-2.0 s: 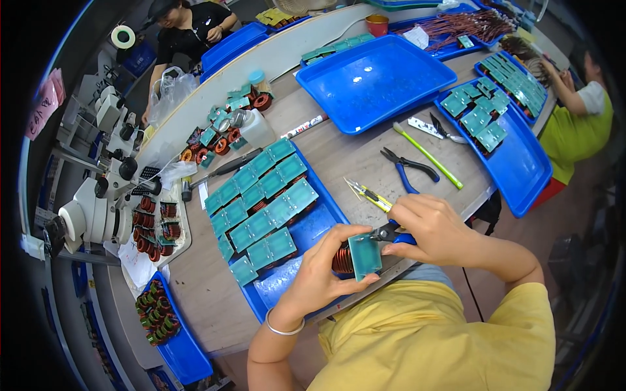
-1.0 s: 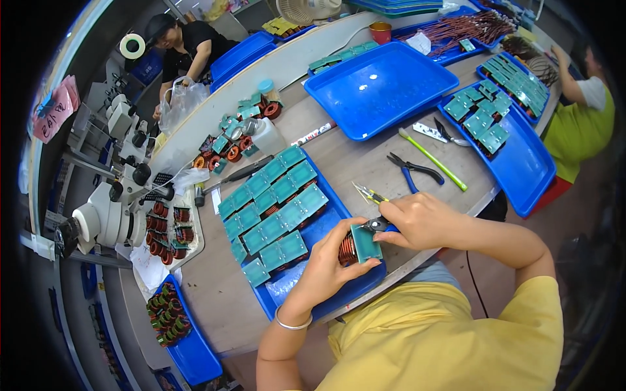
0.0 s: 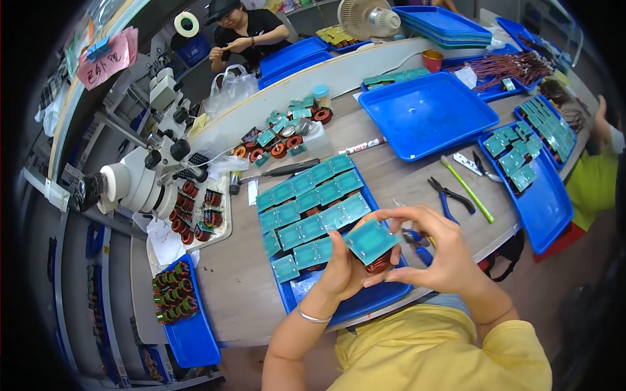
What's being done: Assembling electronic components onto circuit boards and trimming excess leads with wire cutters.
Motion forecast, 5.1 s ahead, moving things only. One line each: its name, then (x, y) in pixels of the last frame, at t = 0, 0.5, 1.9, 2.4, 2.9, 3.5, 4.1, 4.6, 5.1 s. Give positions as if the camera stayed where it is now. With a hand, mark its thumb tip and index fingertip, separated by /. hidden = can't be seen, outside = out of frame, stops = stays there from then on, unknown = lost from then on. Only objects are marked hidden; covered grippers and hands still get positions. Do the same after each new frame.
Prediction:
green circuit board with copper coil: (372, 244) (528, 169) stops
green circuit board with copper coil: (356, 206) (356, 206) (344, 231) (351, 246) (368, 256) (374, 231) (368, 247) (375, 257) (377, 256)
blue-handled wire cutters: (418, 245) hidden (392, 195) (401, 204) (407, 224) (418, 200) (430, 217) (404, 207) (390, 216)
left hand: (328, 232)/(394, 215) (339, 227)/(320, 198) (360, 233)/(349, 206) (364, 269)/(367, 202) (387, 274)/(358, 193) (359, 234)/(373, 210) (384, 263)/(377, 232) (393, 274)/(383, 244) (394, 270)/(377, 239)
right hand: (385, 277)/(389, 215) (523, 176)/(535, 161) (392, 201)/(380, 189) (395, 217)/(386, 196) (390, 269)/(383, 227) (388, 239)/(396, 192) (407, 241)/(410, 212) (389, 236)/(388, 210) (386, 232)/(384, 210)

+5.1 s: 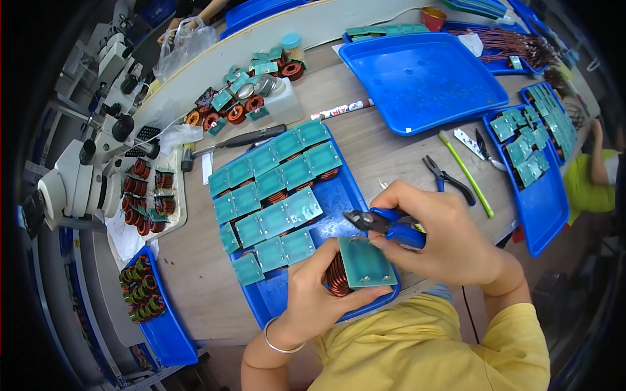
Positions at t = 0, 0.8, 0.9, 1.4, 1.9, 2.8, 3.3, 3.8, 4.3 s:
green circuit board with copper coil: (364, 264) (349, 261) (345, 256) (327, 245) (326, 247) (318, 250) stops
blue-handled wire cutters: (387, 225) (437, 172) (436, 182) (440, 197) stops
wooden toothpick: hidden hidden hidden hidden (383, 181) (342, 227) stops
left hand: (387, 287)/(365, 246) (380, 288)/(364, 242) (366, 282)/(356, 240) (354, 259)/(334, 230) (347, 269)/(342, 210) (343, 271)/(335, 216) (340, 276)/(331, 217) (345, 281)/(335, 217) (346, 272)/(331, 219)
right hand: (380, 242)/(379, 215) (416, 190)/(425, 160) (425, 197)/(433, 169) (378, 182)/(381, 172) (393, 163)/(389, 151) (367, 235)/(358, 225) (368, 233)/(355, 225) (369, 232)/(358, 226) (361, 238)/(351, 230)

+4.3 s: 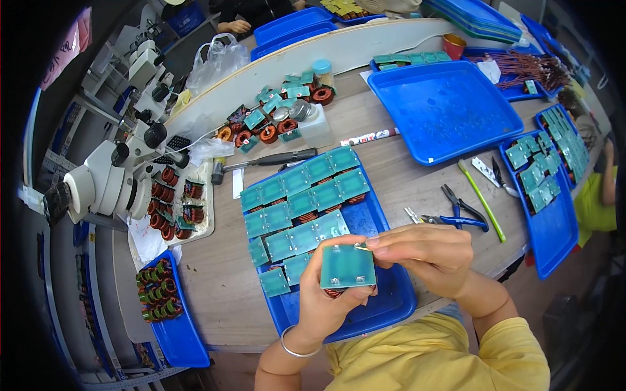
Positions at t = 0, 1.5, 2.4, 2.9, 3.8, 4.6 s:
green circuit board with copper coil: (347, 267) (371, 273) (374, 281) (373, 276) (372, 274) (368, 273)
yellow utility knife: hidden (443, 269) (415, 273) (412, 271) stops
wooden toothpick: (367, 248) (451, 187) stops
left hand: (374, 286)/(360, 240) (397, 296)/(380, 243) (400, 305)/(382, 249) (397, 301)/(378, 248) (397, 296)/(377, 244) (394, 293)/(374, 245)
right hand: (386, 258)/(379, 251) (426, 265)/(409, 251) (421, 279)/(397, 262) (420, 279)/(395, 258) stops

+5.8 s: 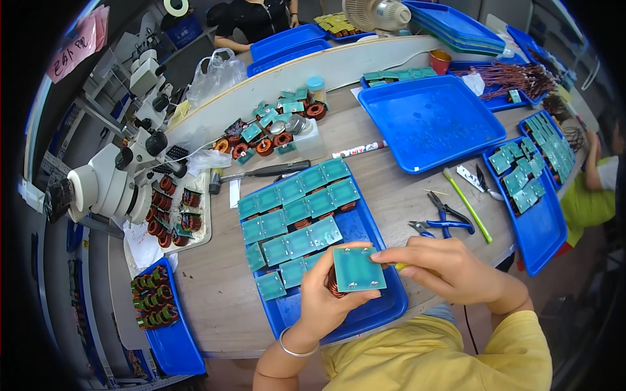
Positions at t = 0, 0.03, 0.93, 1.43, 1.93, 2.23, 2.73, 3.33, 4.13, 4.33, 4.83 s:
green circuit board with copper coil: (358, 270) (358, 270) (359, 270) (358, 268) (363, 270) (363, 268) (361, 272) (357, 270) (348, 264) (353, 261) (302, 246)
yellow utility knife: (401, 266) (401, 266) (400, 263) (397, 266) (405, 270) (403, 268) (402, 267) (399, 264) (432, 213) (416, 233) (410, 235)
left hand: (381, 290)/(365, 245) (381, 291)/(364, 245) (385, 290)/(366, 243) (384, 285)/(363, 240) (389, 289)/(371, 244) (388, 290)/(371, 244) (386, 291)/(369, 245) (383, 292)/(366, 243) (349, 288)/(371, 241) (371, 277)/(367, 233) (311, 256)/(289, 228)
right hand: (407, 271)/(383, 252) (406, 274)/(380, 256) (406, 270)/(378, 252) (402, 273)/(377, 253) (412, 274)/(386, 257) (410, 274)/(383, 258) (409, 275)/(385, 256) (406, 272)/(379, 253) (429, 218)/(422, 194) (411, 238)/(409, 217) (414, 239)/(408, 224)

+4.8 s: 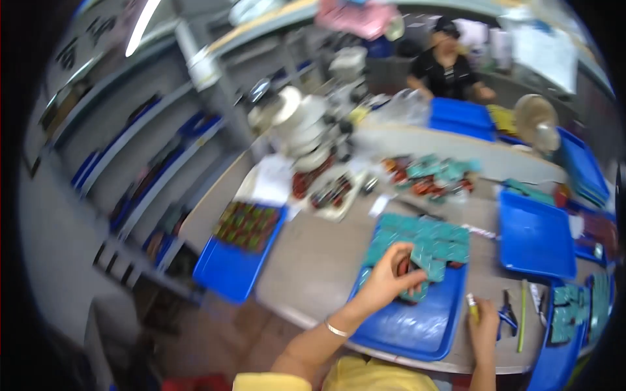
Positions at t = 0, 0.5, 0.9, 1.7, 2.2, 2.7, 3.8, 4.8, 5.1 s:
green circuit board with copper coil: (422, 265) (230, 272) (239, 261) (249, 262) stops
green circuit board with copper coil: (365, 283) (365, 283) (365, 283) (362, 278) (403, 266) (475, 295) (475, 301) (468, 294) (468, 293)
blue-handled wire cutters: (507, 320) (507, 320) (507, 320) (492, 312) (493, 314) (506, 311) (512, 281) (497, 286) (494, 285)
yellow utility knife: (473, 310) (467, 311) (466, 315) (472, 324) stops
left hand: (422, 275)/(417, 250) (234, 275)/(222, 262) (247, 262)/(233, 254) (364, 293)/(353, 269) (399, 279)/(399, 249) (462, 313)/(470, 282) (458, 313)/(463, 290) (450, 317)/(445, 291) (451, 317)/(444, 292)
right hand: (472, 316)/(476, 302) (469, 314)/(471, 302) (472, 311)/(472, 301) (483, 317)/(490, 308) (485, 318)/(494, 306) (493, 326)/(514, 304) (474, 322)/(492, 287) (466, 305)/(481, 292) (467, 304)/(478, 288)

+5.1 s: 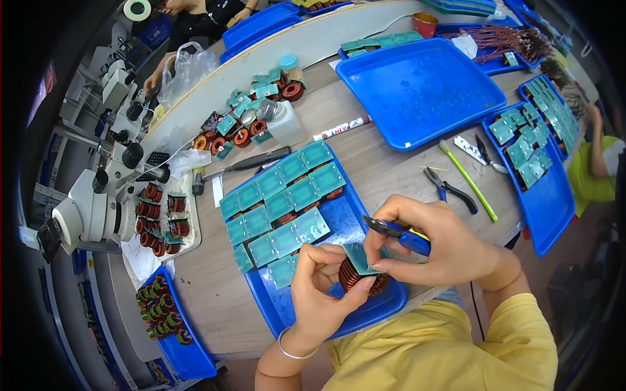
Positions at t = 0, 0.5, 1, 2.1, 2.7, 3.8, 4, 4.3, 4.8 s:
green circuit board with copper coil: (363, 266) (363, 264) (358, 265) (351, 262) (356, 266) (359, 274) (366, 279) (364, 282) (358, 272)
blue-handled wire cutters: (399, 233) (386, 248) (371, 260) (428, 200) stops
yellow utility knife: (416, 237) (416, 237) (416, 237) (416, 237) (416, 237) (421, 233) (432, 239) (397, 254) (407, 248)
wooden toothpick: (433, 167) (433, 167) (433, 167) (428, 167) hidden (421, 169) stops
left hand: (373, 280)/(338, 259) (372, 280)/(338, 259) (371, 274)/(337, 258) (347, 264)/(344, 246) (360, 283)/(348, 258) (363, 277)/(359, 254) (381, 291)/(369, 266) (384, 292)/(370, 261) (379, 290)/(358, 258)
right hand: (377, 270)/(378, 241) (383, 266)/(374, 240) (386, 269)/(369, 244) (434, 169)/(435, 164) (429, 165)/(429, 160) (419, 243)/(410, 206) (404, 269)/(394, 238) (380, 286)/(381, 273) (396, 267)/(375, 237)

